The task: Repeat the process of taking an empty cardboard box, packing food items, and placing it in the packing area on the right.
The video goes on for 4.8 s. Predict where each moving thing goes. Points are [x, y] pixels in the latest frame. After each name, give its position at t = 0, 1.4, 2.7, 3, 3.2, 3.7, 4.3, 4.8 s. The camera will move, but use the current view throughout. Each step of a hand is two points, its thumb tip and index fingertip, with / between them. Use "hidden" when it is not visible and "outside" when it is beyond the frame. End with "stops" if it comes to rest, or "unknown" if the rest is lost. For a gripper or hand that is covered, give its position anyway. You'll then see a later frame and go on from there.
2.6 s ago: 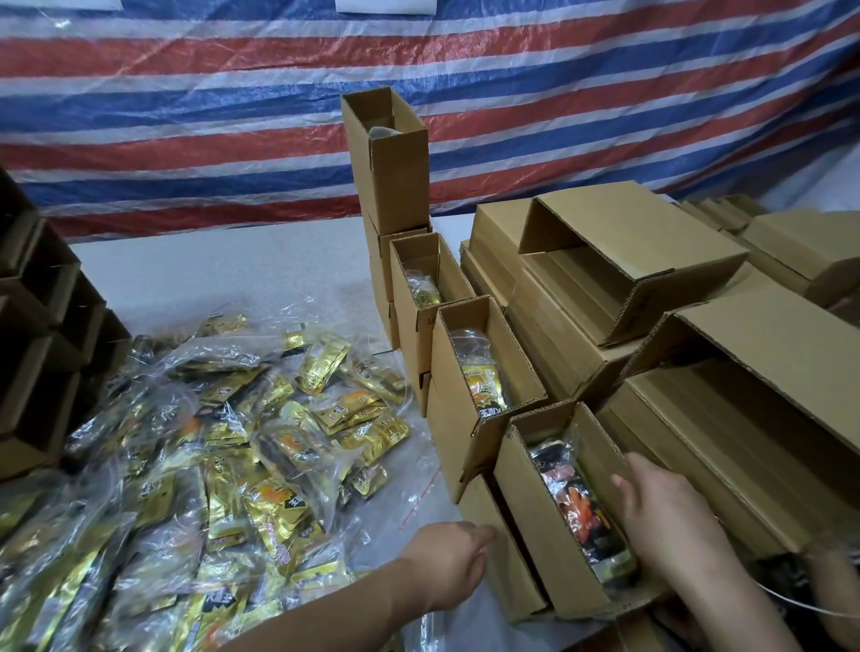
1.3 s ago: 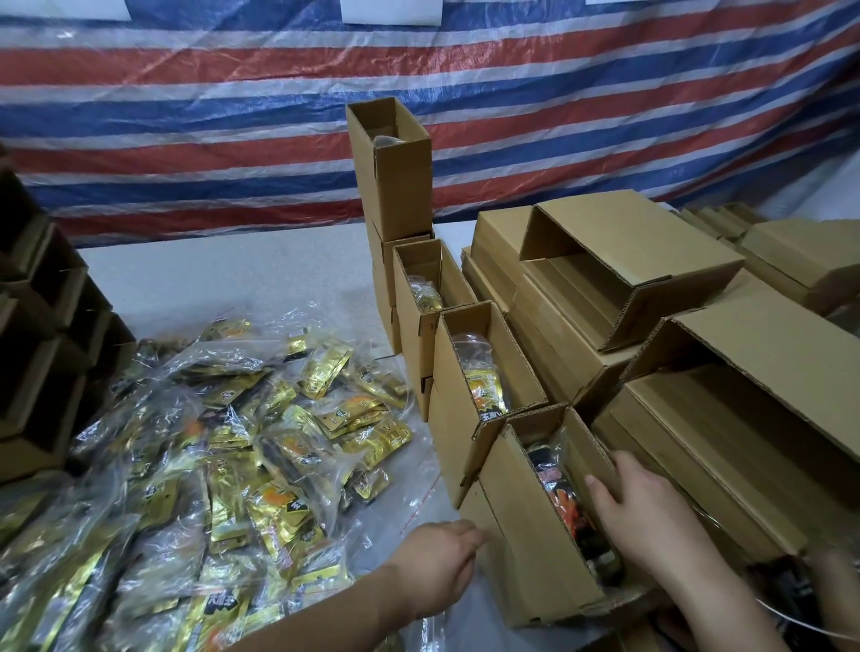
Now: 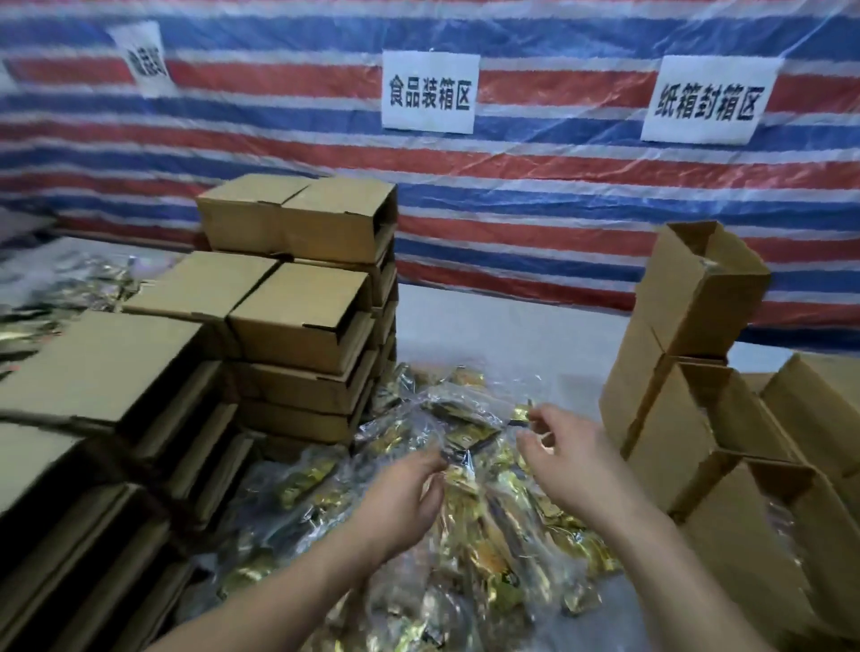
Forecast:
open cardboard box: [339, 219] [333, 202] outside outside outside [496, 636] stops
clear bag of gold snack packets: [521, 537] [521, 537] [521, 537] [521, 537] [521, 537] [521, 537] [537, 559] [509, 427]
left hand: [442, 474]/[450, 464] [372, 207]/[369, 199] [453, 588]/[468, 583] [470, 587]/[479, 580] [483, 594]/[483, 581] [497, 507]/[532, 487] [507, 557]/[523, 528] [532, 397]/[518, 412]
right hand: [519, 426]/[524, 411] [416, 202]/[419, 163] [531, 617]/[531, 616] [519, 610]/[529, 596] [511, 606]/[519, 567] [576, 491]/[572, 505] [583, 506]/[577, 520] [552, 414]/[544, 390]

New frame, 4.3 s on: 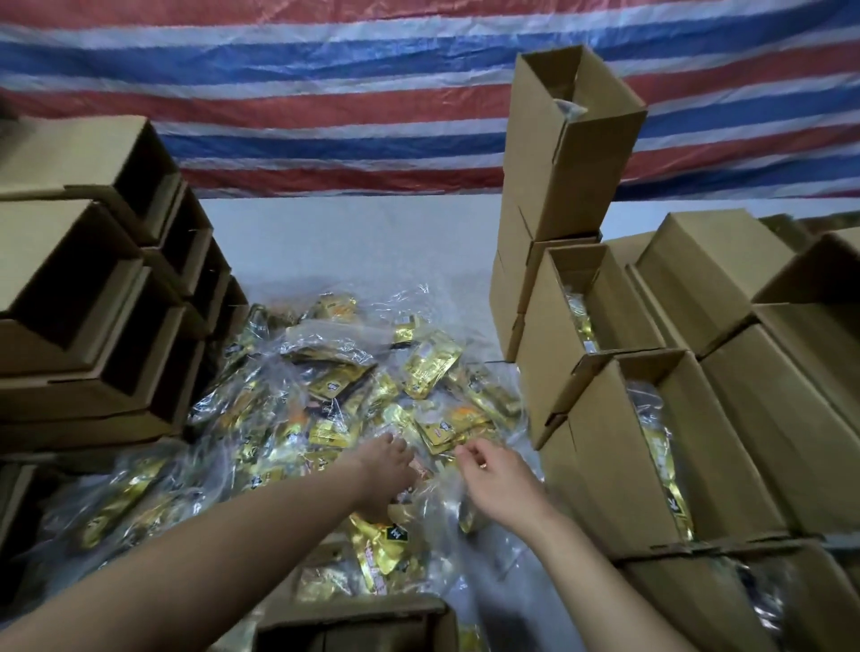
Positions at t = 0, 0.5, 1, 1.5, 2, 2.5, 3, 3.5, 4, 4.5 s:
open cardboard box: [356, 629] [356, 629] [356, 629] outside outside outside outside [355, 639] stops
clear bag of gold snack packets: [427, 495] [315, 403] [303, 467] [304, 614] [334, 636] outside [376, 636] stops
left hand: [391, 508]/[409, 468] [331, 361]/[341, 371] [275, 380]/[362, 414] outside/[307, 620] [279, 618]/[303, 601] [284, 625]/[300, 584] [292, 617]/[308, 582] [326, 422]/[316, 397] [364, 407]/[333, 363] [363, 417]/[341, 404]
right hand: [456, 444]/[454, 457] [330, 404]/[363, 338] [230, 495]/[284, 399] outside/[295, 624] outside/[308, 611] outside [352, 572]/[352, 579] [381, 434]/[398, 394] [382, 405]/[404, 379] [378, 409]/[395, 394]

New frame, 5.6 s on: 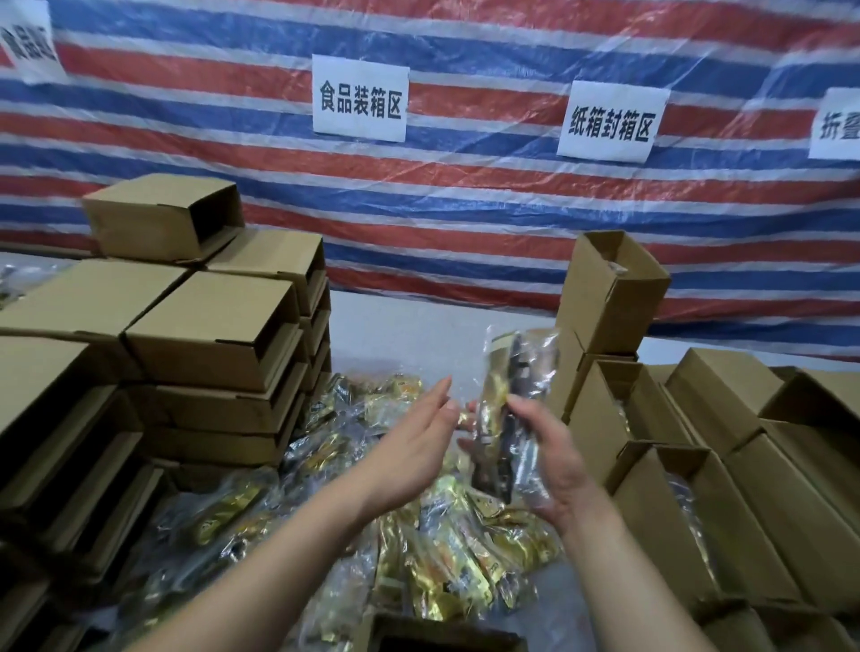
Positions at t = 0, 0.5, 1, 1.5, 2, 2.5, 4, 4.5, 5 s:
open cardboard box: [443, 637] outside outside outside outside outside [590, 449] [741, 352] [711, 355]
clear bag of gold snack packets: [511, 414] [509, 523] outside outside outside outside [570, 436] [720, 336] [690, 342]
left hand: [458, 397]/[455, 370] [394, 621]/[400, 614] [367, 606]/[385, 599] [380, 612]/[393, 604] [382, 609]/[395, 603] [384, 611]/[400, 609] [530, 415]/[540, 396] [683, 309]/[695, 292] [660, 321]/[670, 308]
right hand: [503, 397]/[474, 397] [505, 547]/[469, 497] outside/[395, 651] outside/[405, 640] outside outside [596, 395]/[591, 396] [760, 309]/[752, 326] [730, 328]/[726, 343]

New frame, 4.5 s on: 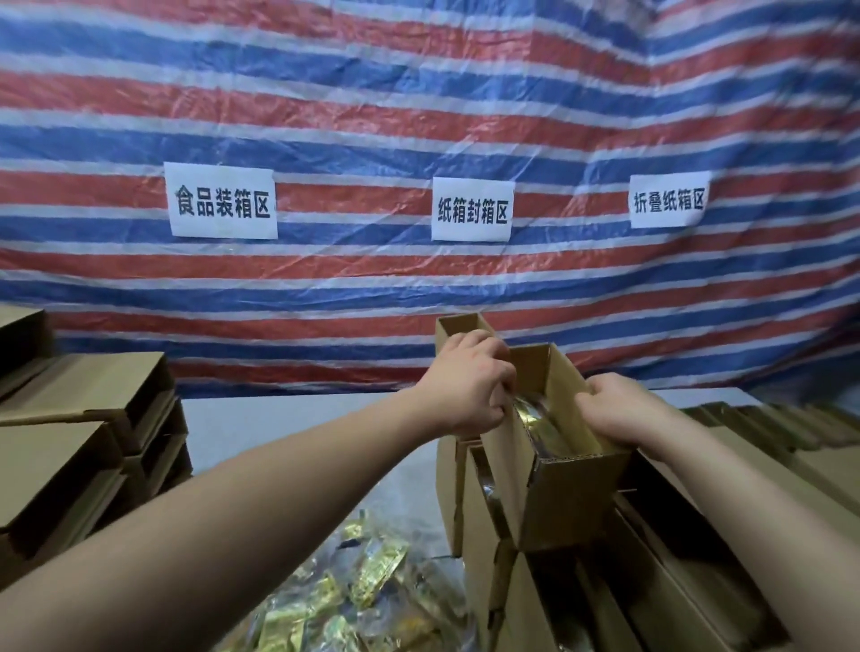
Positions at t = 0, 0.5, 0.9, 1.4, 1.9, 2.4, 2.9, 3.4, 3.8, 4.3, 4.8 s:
open cardboard box: [548, 450] [536, 452] [534, 456] [530, 454] [528, 454] [495, 448] stops
open cardboard box: [20, 347] [20, 347] [20, 347] [20, 347] [20, 347] [20, 347] [20, 347] outside outside [7, 291] [193, 354]
clear bag of gold snack packets: [540, 428] [528, 431] [525, 434] [522, 434] [521, 435] hidden hidden hidden hidden hidden hidden
left hand: [507, 403]/[516, 383] [501, 410]/[509, 395] [500, 413]/[507, 397] [495, 413]/[504, 397] [458, 386]/[481, 355] [351, 361]/[365, 341] [99, 345]/[116, 345] outside outside outside [40, 257]/[70, 258]
right hand: [575, 391]/[573, 408] [565, 406]/[565, 421] [561, 409]/[563, 423] [549, 404]/[556, 420] [545, 397]/[559, 408] [414, 333]/[422, 352] [153, 315]/[144, 331] [17, 258]/[52, 237] [35, 275]/[73, 252] [19, 180]/[54, 146] [159, 270]/[178, 285]

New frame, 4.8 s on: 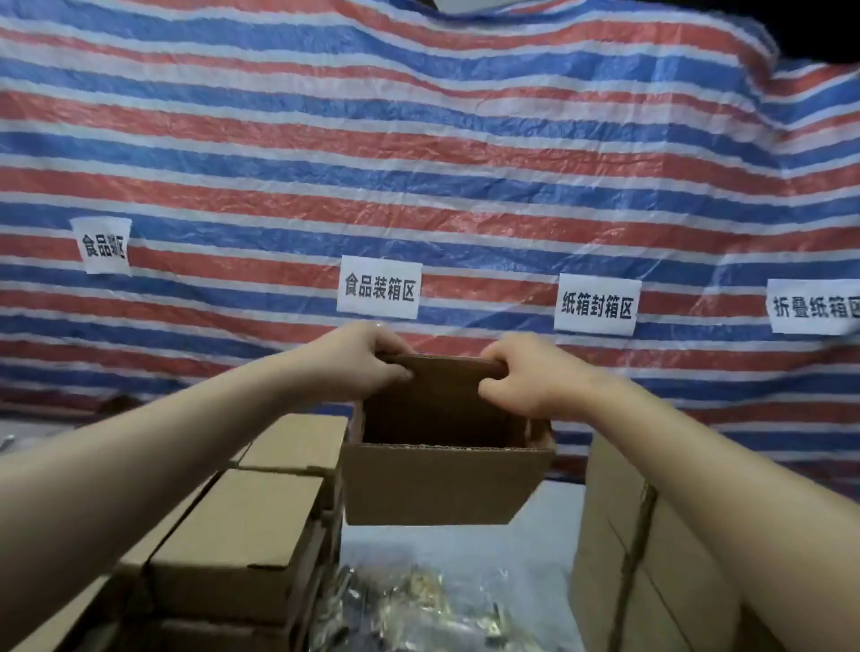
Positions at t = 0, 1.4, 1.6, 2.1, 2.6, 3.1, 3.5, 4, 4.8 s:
open cardboard box: [447, 441] outside outside outside outside outside outside outside outside
clear bag of gold snack packets: hidden outside outside outside outside outside [557, 627] [595, 648] outside
left hand: [409, 368]/[426, 370] outside outside outside outside outside outside/[549, 643] outside outside
right hand: [480, 383]/[492, 396] outside outside outside outside outside [547, 595]/[524, 623] [583, 594]/[563, 613] outside

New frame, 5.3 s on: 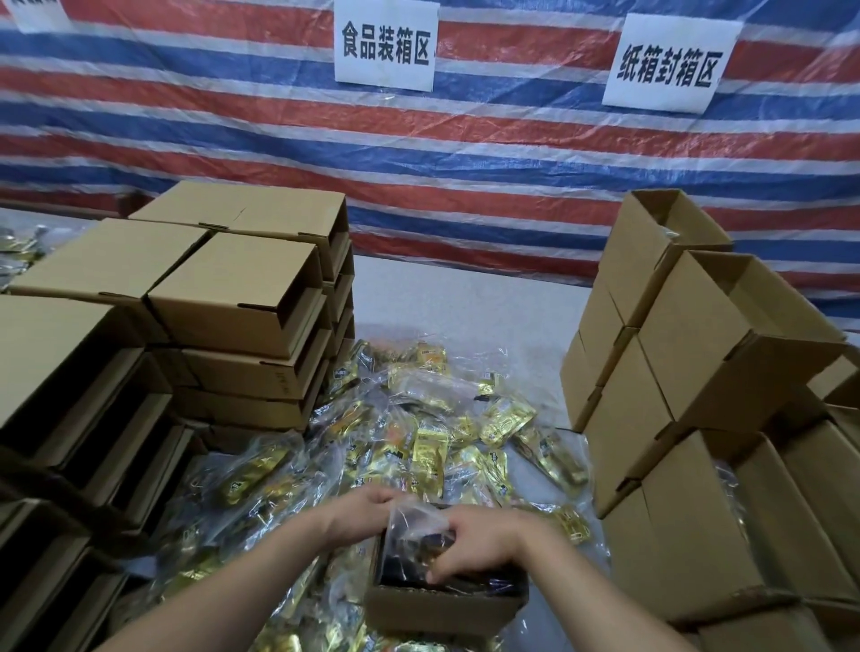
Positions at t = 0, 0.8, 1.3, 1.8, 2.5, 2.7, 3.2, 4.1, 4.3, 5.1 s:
open cardboard box: [446, 578] [448, 586] [468, 487] [457, 501] [488, 502] [488, 502] [488, 502] [488, 502] [461, 498] [460, 505]
clear bag of gold snack packets: [430, 544] [410, 592] [447, 494] [453, 506] [462, 505] [464, 505] [470, 504] hidden hidden hidden
clear bag of gold snack packets: [554, 457] [554, 457] [554, 457] [554, 457] [558, 452] [564, 459] [555, 445] [527, 342] [519, 369] [428, 494]
left hand: [424, 506]/[431, 518] [427, 520]/[432, 521] [448, 423]/[448, 443] [448, 440]/[448, 455] [538, 445]/[558, 428] [534, 460]/[568, 430] [548, 435]/[546, 425] [478, 317]/[475, 313] [432, 434]/[424, 411] [404, 459]/[406, 440]
right hand: [424, 576]/[413, 557] [409, 590]/[434, 595] [461, 446]/[462, 466] [531, 433]/[530, 444] [574, 432]/[566, 441] [585, 432]/[576, 438] [586, 437]/[575, 442] [508, 313]/[501, 321] [493, 358]/[500, 339] [432, 511]/[421, 483]

